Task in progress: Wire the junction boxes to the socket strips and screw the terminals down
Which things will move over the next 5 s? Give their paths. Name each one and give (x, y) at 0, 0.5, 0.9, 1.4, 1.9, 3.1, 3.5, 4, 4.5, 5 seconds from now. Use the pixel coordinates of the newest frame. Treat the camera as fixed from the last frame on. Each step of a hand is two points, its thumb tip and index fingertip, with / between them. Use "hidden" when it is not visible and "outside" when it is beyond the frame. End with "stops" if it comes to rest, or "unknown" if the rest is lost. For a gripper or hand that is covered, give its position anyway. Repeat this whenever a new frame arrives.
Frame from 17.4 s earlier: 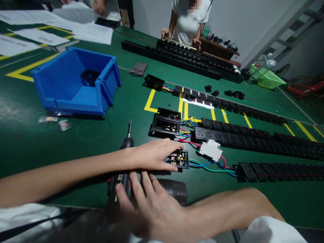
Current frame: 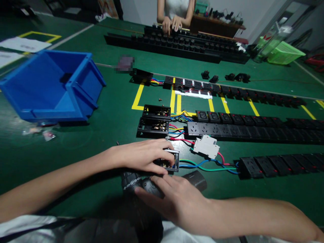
black cordless drill: (144, 201) (144, 201) (144, 200) (140, 198) (142, 192) stops
left hand: (167, 173)/(171, 168) (167, 173)/(173, 168) (166, 173)/(171, 166) (166, 174)/(172, 167) (165, 172)/(172, 166) (166, 175)/(177, 157) (175, 170)/(182, 152) (189, 177)/(186, 170) (176, 157)/(181, 155) (173, 152)/(178, 149)
right hand: (154, 204)/(137, 190) (155, 203)/(136, 191) (155, 203)/(136, 190) (158, 207)/(142, 197) (164, 181)/(156, 163) (181, 109)/(178, 107) (197, 155)/(194, 152) (192, 176)/(188, 175) (198, 149)/(195, 144) (196, 150)/(192, 140)

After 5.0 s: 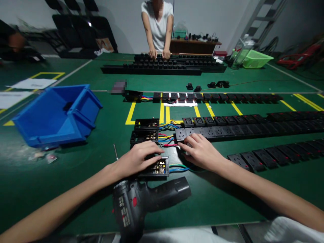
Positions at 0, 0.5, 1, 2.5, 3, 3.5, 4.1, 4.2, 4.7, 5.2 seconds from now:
red wire with ring terminal: (173, 145) (178, 152) (179, 157) (172, 157) (172, 157) hidden hidden hidden hidden hidden
left hand: (160, 157)/(166, 154) (160, 158)/(164, 156) (159, 157)/(162, 157) (159, 162)/(161, 160) (158, 162)/(162, 161) (159, 164)/(163, 162) (165, 163)/(163, 163) (165, 164)/(163, 164) (161, 165)/(161, 166) (162, 163)/(162, 162)
right hand: (185, 153)/(179, 145) (189, 156)/(186, 151) (190, 162)/(185, 156) (178, 159)/(177, 158) (179, 159)/(177, 158) (178, 160)/(173, 157) stops

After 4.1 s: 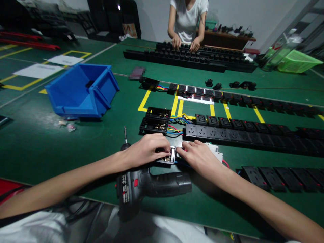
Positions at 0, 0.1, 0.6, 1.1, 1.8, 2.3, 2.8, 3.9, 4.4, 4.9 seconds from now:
left hand: (171, 155)/(169, 154) (171, 155)/(168, 155) (168, 155)/(166, 156) (168, 154)/(168, 153) (169, 153)/(168, 156) (170, 153)/(167, 156) (171, 152)/(170, 153) (166, 163)/(167, 153) stops

